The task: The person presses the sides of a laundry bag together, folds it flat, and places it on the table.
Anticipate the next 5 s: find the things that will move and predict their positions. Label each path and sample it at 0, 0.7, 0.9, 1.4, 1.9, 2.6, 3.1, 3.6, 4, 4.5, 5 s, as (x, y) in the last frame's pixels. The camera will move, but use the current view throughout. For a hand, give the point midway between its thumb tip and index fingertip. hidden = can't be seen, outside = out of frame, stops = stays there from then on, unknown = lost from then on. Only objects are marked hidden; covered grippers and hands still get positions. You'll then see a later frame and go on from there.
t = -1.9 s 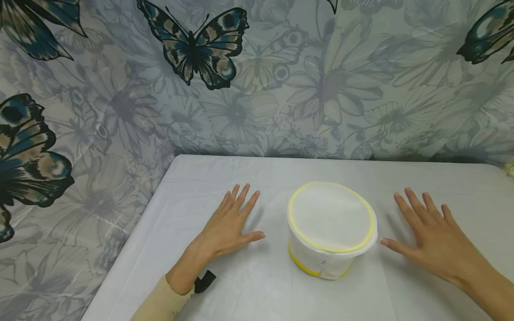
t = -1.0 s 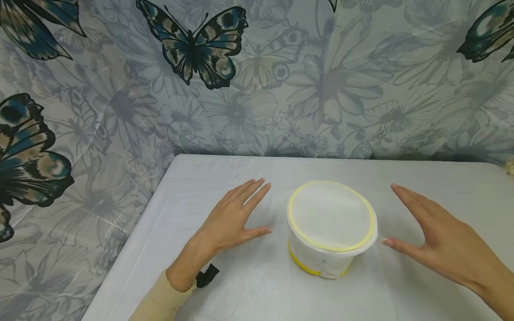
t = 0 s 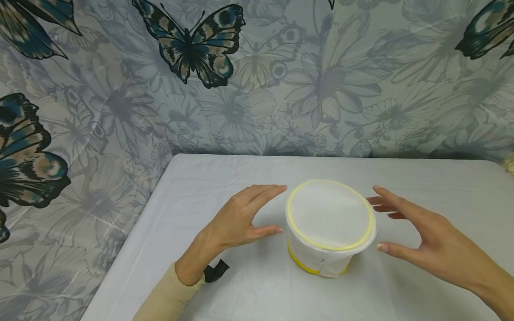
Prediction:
left hand: (292, 211) (301, 215) (303, 216) (307, 219) (308, 222) (306, 219) (310, 224) (313, 222) stops
right hand: (386, 221) (373, 224) (372, 223) (365, 225) (361, 227) (368, 224) (361, 223) (361, 224) (367, 224) stops

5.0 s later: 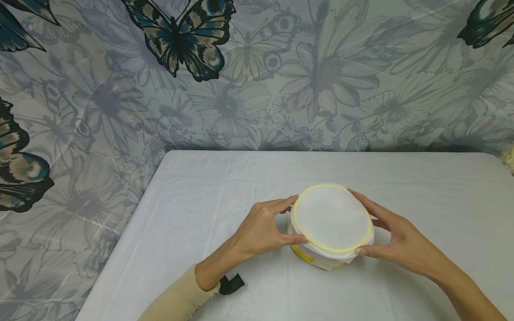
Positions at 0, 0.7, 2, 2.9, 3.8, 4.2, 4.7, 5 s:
white mesh laundry bag with yellow rims: (331, 226) (329, 227) (327, 228) (326, 230) (324, 231) (323, 232) stops
left hand: (311, 219) (310, 219) (311, 218) (308, 218) (309, 221) (309, 224) (304, 226) (302, 225)
right hand: (363, 223) (362, 225) (359, 225) (355, 226) (353, 228) (350, 229) (347, 232) (347, 232)

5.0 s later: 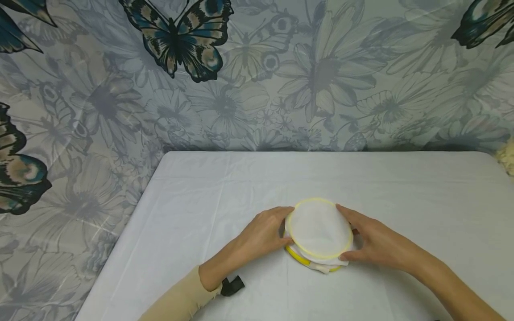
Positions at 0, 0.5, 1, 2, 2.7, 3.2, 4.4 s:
left hand: (301, 225) (314, 232) (319, 234) (318, 236) (317, 235) (317, 237) (318, 252)
right hand: (345, 231) (345, 232) (335, 233) (327, 238) (325, 241) unknown

